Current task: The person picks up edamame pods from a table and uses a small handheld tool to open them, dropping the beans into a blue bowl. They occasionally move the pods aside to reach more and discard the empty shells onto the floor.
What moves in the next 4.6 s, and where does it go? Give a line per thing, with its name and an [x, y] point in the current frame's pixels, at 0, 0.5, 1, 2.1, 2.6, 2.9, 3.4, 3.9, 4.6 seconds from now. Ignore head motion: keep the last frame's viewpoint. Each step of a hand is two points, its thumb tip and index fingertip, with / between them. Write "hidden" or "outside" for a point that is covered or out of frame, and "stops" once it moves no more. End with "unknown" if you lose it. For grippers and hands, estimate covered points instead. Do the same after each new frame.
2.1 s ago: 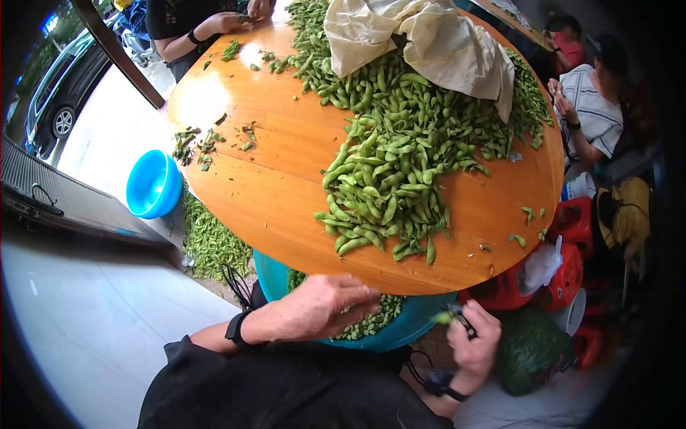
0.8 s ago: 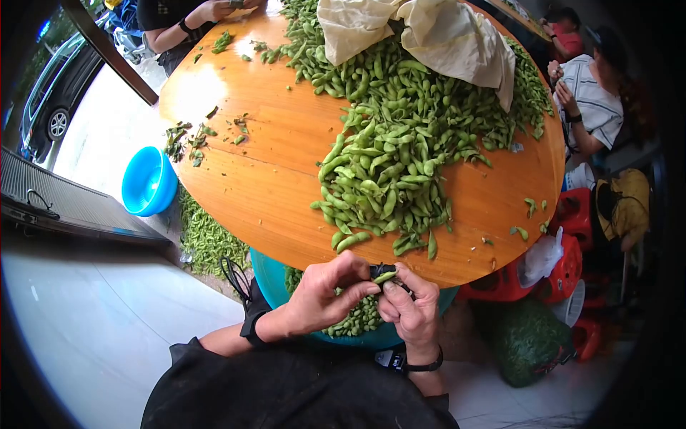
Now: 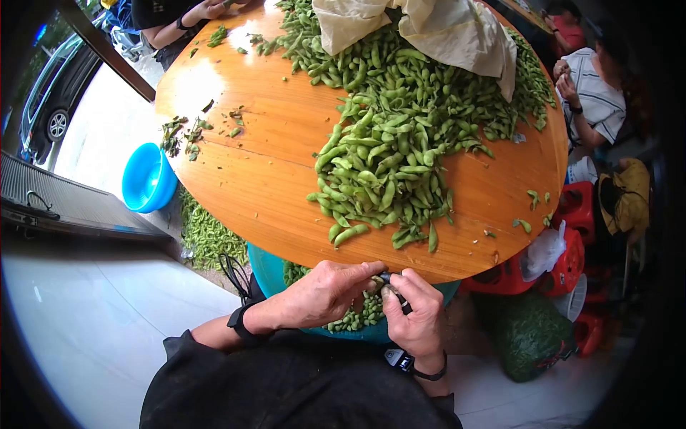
small black shelling tool: [390, 281] [388, 269] [397, 271] [401, 268] [382, 260] [379, 261] [382, 281] [390, 281] [383, 277]
green edamame pod: [350, 233] [350, 233] [350, 233] [364, 250] [376, 265] [375, 264] [380, 296] [378, 282] [368, 274]
left hand: [371, 287]/[384, 265] [365, 276]/[386, 256] [375, 270]/[382, 279] [344, 256]/[351, 242] [365, 272]/[363, 268] [364, 272]/[359, 269] [367, 288]/[365, 308] [376, 291]/[375, 272] [365, 278]/[388, 267]
right hand: [387, 290]/[388, 280] [380, 283]/[384, 271] [396, 286]/[393, 277] [400, 285]/[400, 275] [383, 276]/[374, 267] [380, 280]/[371, 269] [390, 294]/[378, 278] [388, 295]/[389, 284] [380, 291]/[379, 281]

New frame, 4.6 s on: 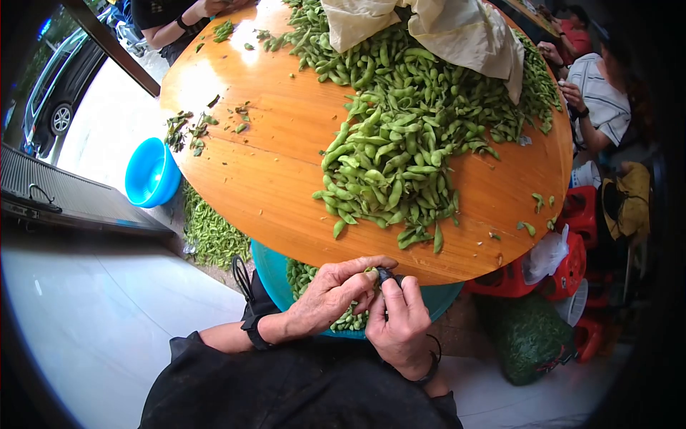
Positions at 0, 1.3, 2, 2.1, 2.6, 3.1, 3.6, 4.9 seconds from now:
small black shelling tool: [388, 277] [402, 280] [405, 265] [425, 274] [471, 287] [378, 268] [376, 275] [499, 306]
green edamame pod: [373, 273] [376, 273] [375, 274] [397, 284] hidden hidden hidden hidden
short green edamame pod: [339, 228] [339, 228] [339, 228] [339, 228] [354, 251] [370, 274] [371, 285] hidden
left hand: [370, 278]/[393, 267] [368, 274]/[373, 274] [378, 280]/[381, 273] [375, 303]/[381, 300] [333, 235]/[339, 218] [366, 278]/[357, 276] [365, 283]/[356, 289] [350, 244]/[371, 210]
right hand: [384, 291]/[384, 281] [387, 293]/[395, 275] [393, 278]/[400, 262] [412, 291]/[418, 275] [466, 302]/[473, 293] [377, 290]/[373, 281] [377, 293]/[370, 280] [497, 313]/[499, 308]

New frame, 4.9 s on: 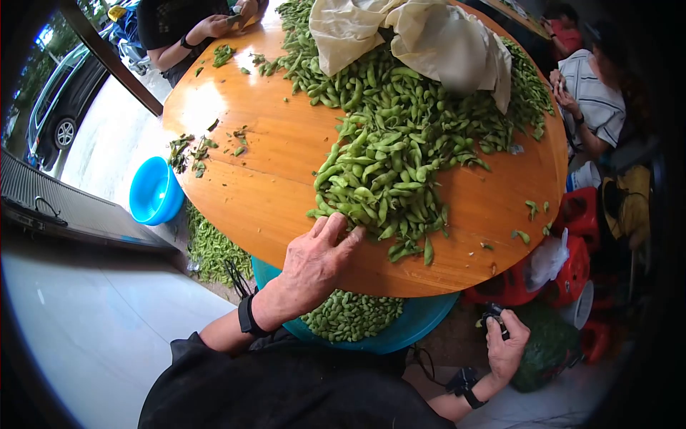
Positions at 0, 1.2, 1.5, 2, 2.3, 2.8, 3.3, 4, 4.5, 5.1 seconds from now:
small black shelling tool: [494, 314] [388, 270] [390, 279] [386, 306] [385, 296] [385, 285] [380, 283] [382, 282] [390, 279] [501, 314]
green edamame pod: hidden [384, 275] [387, 288] [365, 314] [375, 296] [374, 285] [369, 281] [367, 277] [375, 285] hidden
left hand: [341, 259]/[360, 226] [372, 274]/[364, 272] [375, 286]/[371, 293] [378, 299]/[372, 304] [380, 310]/[373, 288] [366, 284]/[385, 275] [362, 280]/[379, 266] [364, 282]/[380, 271] [360, 283]/[378, 277] [316, 242]/[329, 221]
right hand: [492, 322]/[494, 316] [388, 284]/[380, 271] [390, 296]/[384, 285] [377, 314]/[374, 314] [381, 309]/[382, 301] [380, 297]/[384, 286] [375, 294]/[378, 285] [375, 293]/[380, 283] [383, 295]/[385, 291] [499, 323]/[497, 315]

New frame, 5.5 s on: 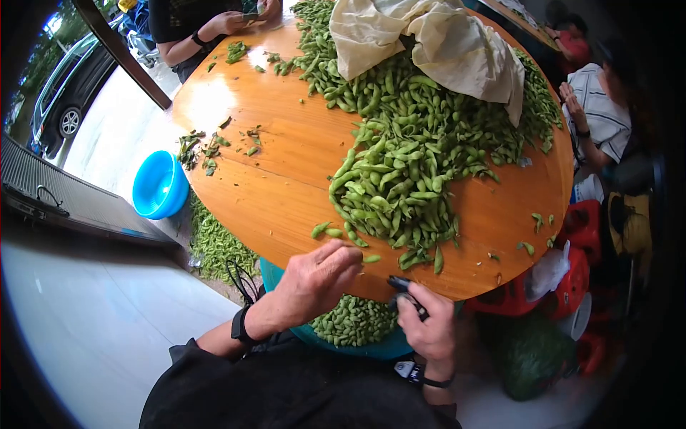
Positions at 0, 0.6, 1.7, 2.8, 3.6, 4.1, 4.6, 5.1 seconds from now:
small black shelling tool: [402, 286] [391, 291] [387, 303] [426, 307] [404, 306] [404, 293] [486, 336] [399, 274]
green edamame pod: [371, 258] [383, 298] [380, 309] [398, 313] [395, 320] [394, 314] hidden hidden
left hand: [353, 270]/[358, 261] [378, 303]/[375, 301] [382, 317]/[377, 312] [371, 308]/[378, 312] [375, 298]/[377, 315] [380, 306]/[391, 294] [338, 255]/[356, 234] [370, 274]/[382, 264]
right hand: [401, 302]/[400, 290] [389, 311]/[388, 297] [390, 318]/[391, 307] [423, 319]/[420, 305] [392, 320]/[399, 307] [391, 309]/[403, 295] [474, 352]/[484, 332] [395, 293]/[392, 278]

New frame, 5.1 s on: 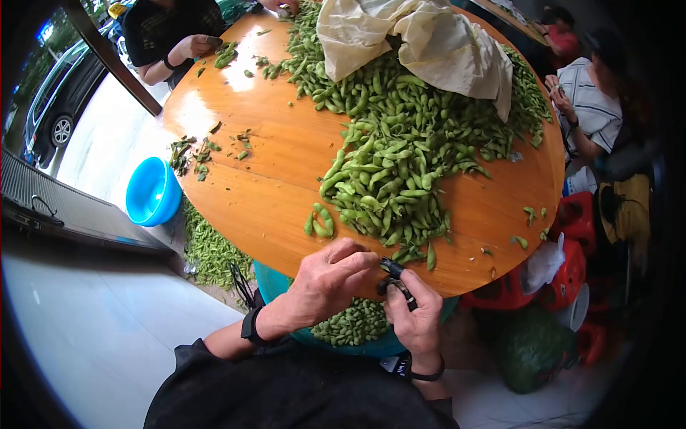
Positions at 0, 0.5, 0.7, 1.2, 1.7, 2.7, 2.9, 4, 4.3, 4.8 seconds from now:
small black shelling tool: [392, 271] [387, 278] [387, 280] [388, 287] [389, 295] [392, 289] [420, 305] [388, 275] [383, 294] [384, 295]
green edamame pod: hidden [382, 282] [382, 285] [382, 295] [377, 294] [376, 297] [406, 317] hidden hidden hidden
small green edamame pod: [320, 230] [320, 230] [320, 230] [320, 230] [320, 230] [320, 230] [320, 230] [381, 281] [377, 306] [374, 301]
left hand: [363, 273]/[374, 262] [370, 287]/[369, 277] [371, 289]/[368, 274] [376, 310]/[370, 288] [369, 293]/[369, 293] [352, 290]/[373, 281] [371, 324]/[382, 315] [375, 287]/[364, 279] [370, 303]/[362, 291] [380, 312]/[362, 303]
right hand: [389, 291]/[386, 276] [386, 296]/[380, 288] [385, 297]/[381, 290] [389, 303]/[382, 296] [378, 310]/[384, 300] [385, 303]/[390, 296] [418, 322]/[421, 313] [386, 292]/[381, 283] [389, 307]/[382, 298] [384, 309]/[389, 296]

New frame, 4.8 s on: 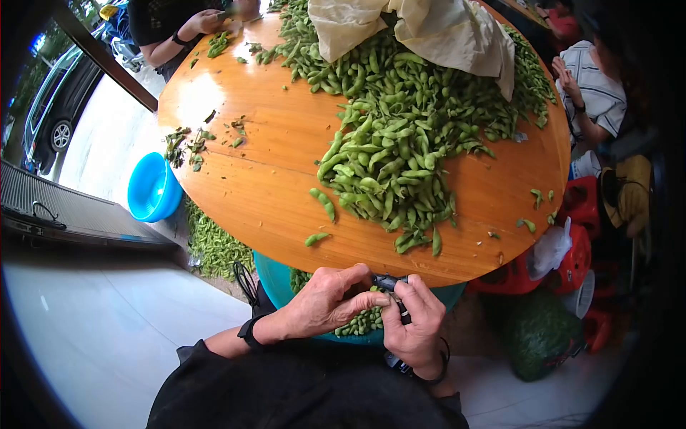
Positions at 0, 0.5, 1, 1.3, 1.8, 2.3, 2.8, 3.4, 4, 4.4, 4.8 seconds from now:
small black shelling tool: [387, 283] [412, 312] [408, 286] [375, 260] [380, 266] [382, 273] [383, 274] [383, 289] [381, 286] [387, 286] [476, 312]
small green edamame pod: [377, 290] [398, 321] hidden hidden hidden hidden hidden hidden hidden hidden hidden
green edamame pod: [316, 238] [316, 238] [317, 241] [365, 266] [380, 269] [383, 278] [380, 283] [371, 294] [367, 290] [375, 295] hidden
left hand: [383, 301]/[365, 291] [363, 318]/[379, 297] [304, 251]/[315, 232] [355, 272]/[357, 263] [371, 276]/[360, 254] [373, 281]/[363, 260] [378, 287]/[373, 270] [364, 307]/[374, 274] [359, 294]/[373, 276] [368, 307]/[382, 283] [305, 210]/[328, 196]
right hand: [388, 297]/[392, 285] [414, 322]/[416, 314] [410, 300]/[413, 293] [367, 282]/[367, 273] [383, 282]/[373, 272] [383, 290]/[379, 281] [384, 292]/[387, 283] [379, 304]/[381, 294] [378, 300]/[381, 291] [387, 300]/[390, 292] [476, 328]/[475, 317]

